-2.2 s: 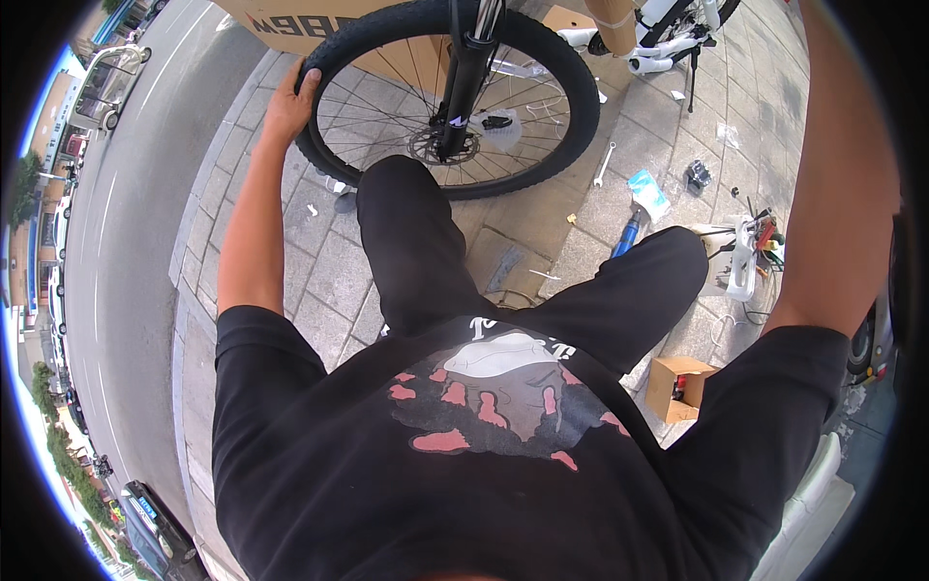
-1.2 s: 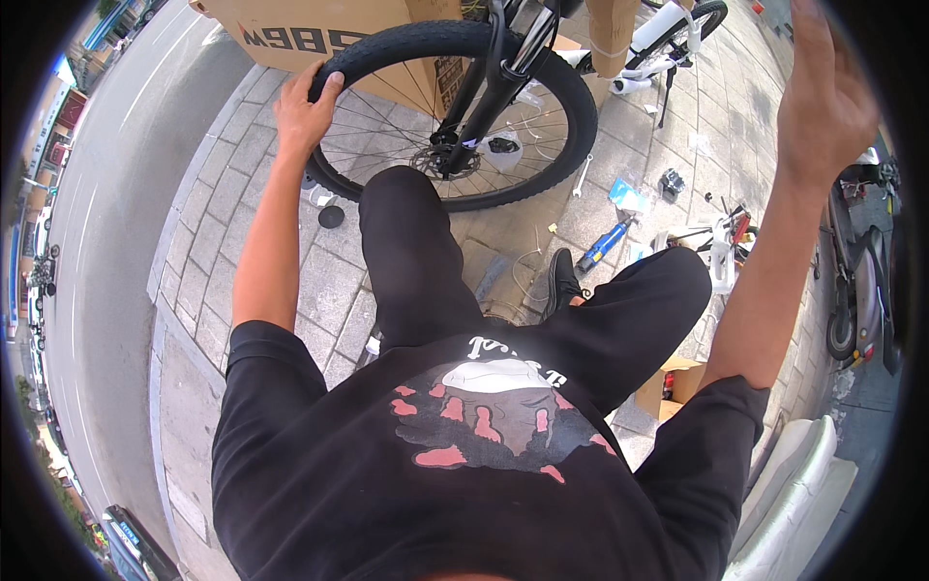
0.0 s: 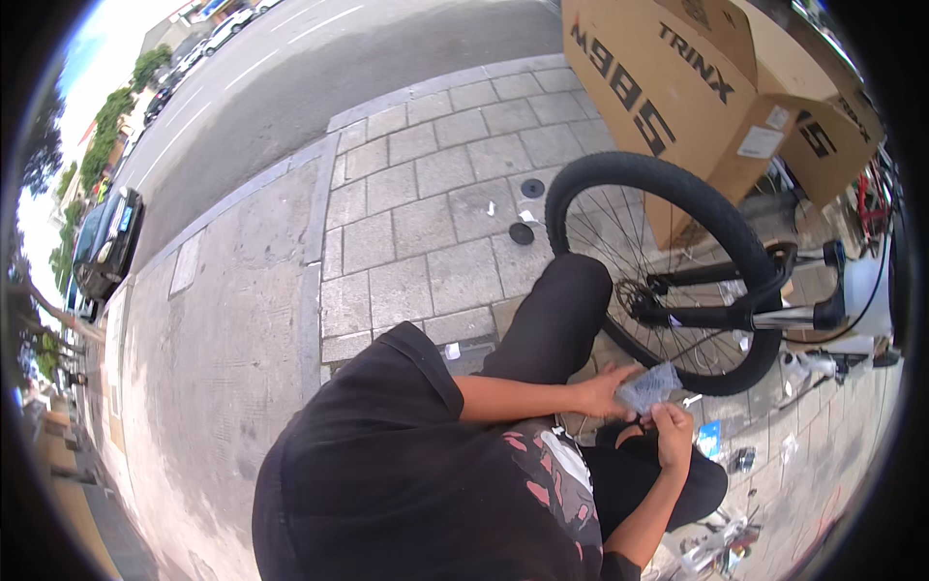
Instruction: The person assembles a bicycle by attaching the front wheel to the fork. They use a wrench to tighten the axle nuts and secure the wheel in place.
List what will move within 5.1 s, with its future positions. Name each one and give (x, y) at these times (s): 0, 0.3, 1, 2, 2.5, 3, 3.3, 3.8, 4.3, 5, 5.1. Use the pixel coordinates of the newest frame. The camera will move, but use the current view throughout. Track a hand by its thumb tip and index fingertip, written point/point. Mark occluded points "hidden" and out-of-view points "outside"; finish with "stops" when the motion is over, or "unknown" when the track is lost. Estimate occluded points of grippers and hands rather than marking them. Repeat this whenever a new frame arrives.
clear plastic bag: (649, 388) (643, 399) (612, 405) (529, 220) (523, 318) stops
black brake caliper with cable: (647, 398) (657, 404) (631, 404) (651, 381) (602, 390) (611, 401) (606, 413) (610, 417) (616, 408) (662, 361) (658, 355)
small red brake pad spacer: hidden hidden hidden hidden hidden hidden hidden hidden (534, 213) (535, 191) (535, 186)
left hand: (629, 415)/(638, 363) (627, 421)/(642, 396) (578, 403)/(584, 397) (542, 240)/(553, 244) (603, 346)/(603, 355) (595, 398)/(608, 394) (587, 402)/(592, 404) (576, 406)/(567, 407) (561, 283)/(569, 277) (653, 227)/(659, 209) (674, 189)/(675, 163)
right hand: (655, 404)/(645, 415) (682, 378)/(676, 377) (679, 359)/(665, 357) (645, 364)/(638, 373) (628, 371)/(618, 375) (630, 376)/(615, 380) (618, 379)/(600, 386) (616, 373)/(598, 381) (609, 371)/(601, 378) (654, 353)/(661, 355) (660, 346)/(663, 345)

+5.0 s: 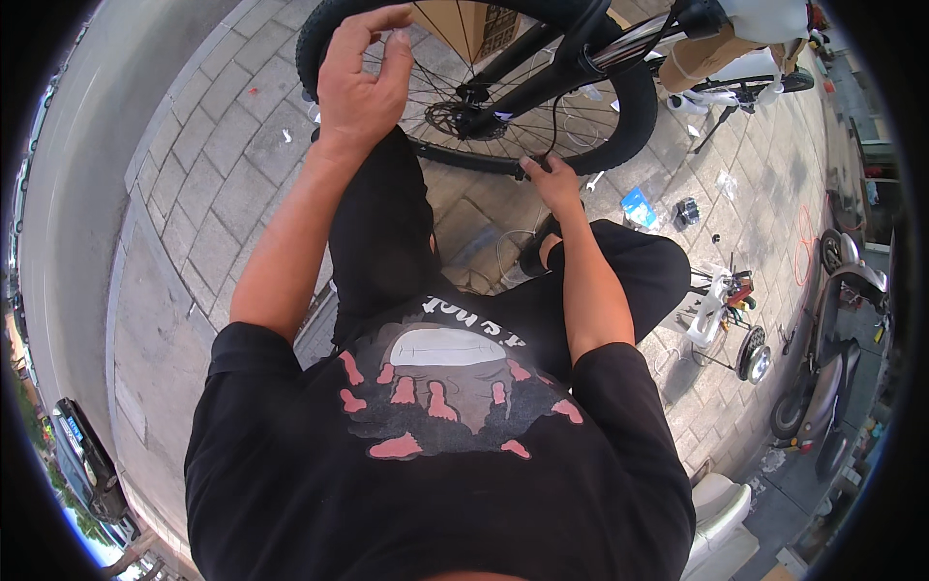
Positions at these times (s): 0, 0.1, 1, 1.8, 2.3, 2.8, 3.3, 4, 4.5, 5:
black brake caliper with cable: (534, 166) (526, 162) (503, 150) (520, 148) (508, 144) (509, 148) (508, 143) (500, 128) stops
left hand: (408, 33)/(405, 11) outside outside outside (541, 38)/(540, 12) (665, 45)/(621, 32) (645, 17)/(622, 11) outside outside outside
right hand: (524, 162)/(534, 160) (527, 152)/(531, 150) (499, 165)/(507, 144) (506, 149)/(516, 147) (498, 152)/(510, 132) (499, 166)/(512, 146) (498, 154)/(511, 137) (495, 137)/(509, 130) stops

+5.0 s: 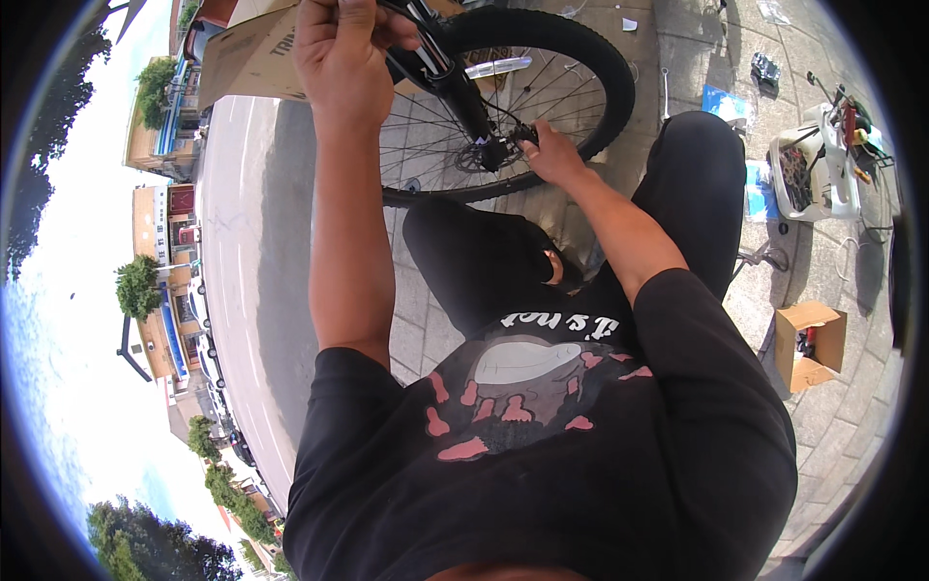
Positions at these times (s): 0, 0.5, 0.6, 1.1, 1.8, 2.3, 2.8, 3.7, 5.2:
black brake caliper with cable: (524, 137) (524, 142) (522, 144) (526, 139) (527, 139) (532, 135) (536, 144) (534, 174) (524, 139)
left hand: outside (347, 1)/(363, 4) (343, 5)/(361, 6) outside outside outside outside outside outside
right hand: (524, 144)/(537, 127) (523, 152)/(537, 132) (521, 153)/(537, 134) (522, 146)/(541, 133) (517, 147)/(541, 133) (515, 136)/(543, 130) (538, 127)/(536, 134) (540, 195)/(533, 184) (515, 146)/(531, 124)

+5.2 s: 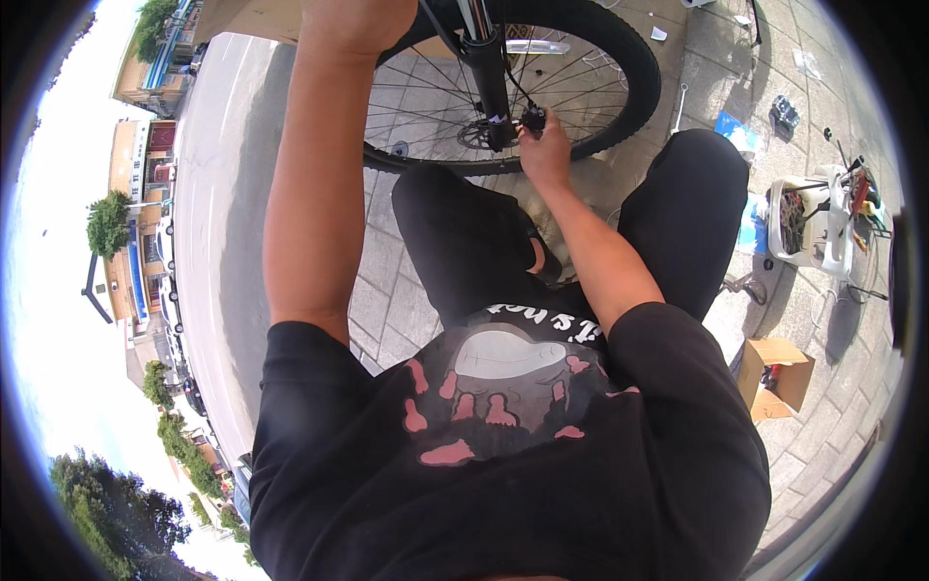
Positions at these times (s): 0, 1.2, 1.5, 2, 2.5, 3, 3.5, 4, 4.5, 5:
black brake caliper with cable: (533, 122) (520, 123) (516, 126) (512, 128) (510, 129) (499, 121) (502, 110) (517, 120) stops
small cardboard parts box: (775, 378) (775, 378) (775, 378) (775, 378) (775, 378) (775, 378) (775, 378) (775, 378) (749, 358) (711, 337)
left hand: outside outside outside outside outside outside (392, 53)/(423, 44) (416, 61)/(438, 46) (427, 54)/(446, 43) (424, 49)/(449, 43)
right hand: (522, 128)/(543, 109) (521, 130)/(538, 121) (520, 115)/(542, 120) (523, 107)/(533, 115) (520, 111)/(534, 123) (510, 115)/(520, 130) (503, 134)/(507, 139) (761, 320)/(767, 321) (710, 360)/(710, 361) (683, 332)/(680, 331)

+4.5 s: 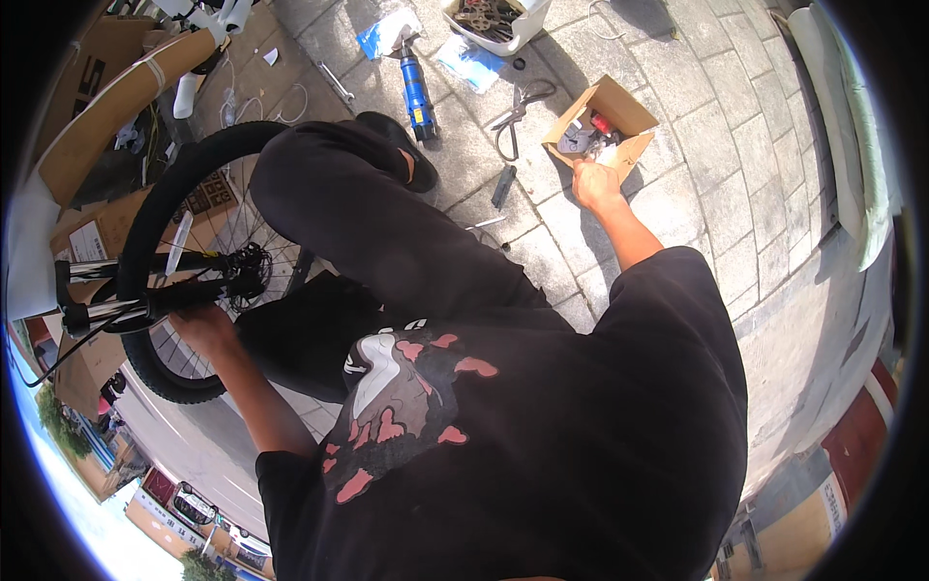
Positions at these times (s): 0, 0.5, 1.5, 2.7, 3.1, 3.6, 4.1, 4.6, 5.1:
small cardboard parts box: (599, 134) (551, 165) (529, 194) stops
small black bolts with blue threads: hidden hidden hidden hidden hidden hidden hidden (511, 190) (327, 282)
left hand: (169, 302)/(170, 280) (165, 302)/(170, 278) (164, 312)/(171, 293) (167, 310)/(174, 291) (166, 310)/(172, 289) (166, 313)/(174, 291) (164, 312)/(172, 292) (184, 332)/(191, 312) (288, 266)/(320, 265)
right hand: (578, 174)/(580, 174) (533, 189)/(533, 190) (511, 207)/(510, 208) (503, 211)/(500, 206) (517, 173)/(515, 173) (518, 171)/(516, 174) (510, 164)/(512, 169) (505, 189)/(510, 196) (383, 246)/(384, 223)

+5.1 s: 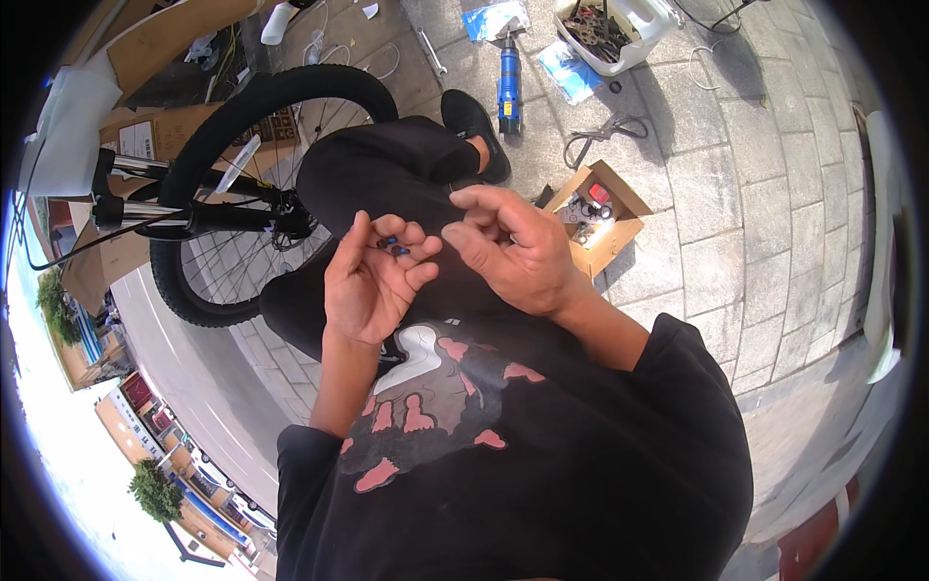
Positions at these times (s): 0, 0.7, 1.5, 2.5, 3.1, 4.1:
small cardboard parts box: (595, 215) (632, 183) (629, 175) stops
small black bolts with blue threads: (393, 245) (301, 264) hidden hidden hidden (324, 223)
silver hex key: (529, 225) (529, 225) (530, 226) hidden (562, 183) (332, 340)
left hand: (356, 218)/(393, 227) (289, 274)/(286, 247) (412, 278)/(414, 277) (403, 270)/(404, 265) (408, 218)/(414, 209) (318, 227)/(321, 211)
right hand: (466, 226)/(472, 204) (576, 221)/(589, 207) (552, 240)/(551, 237) (565, 244)/(561, 235) (578, 194)/(576, 190) (379, 264)/(385, 264)

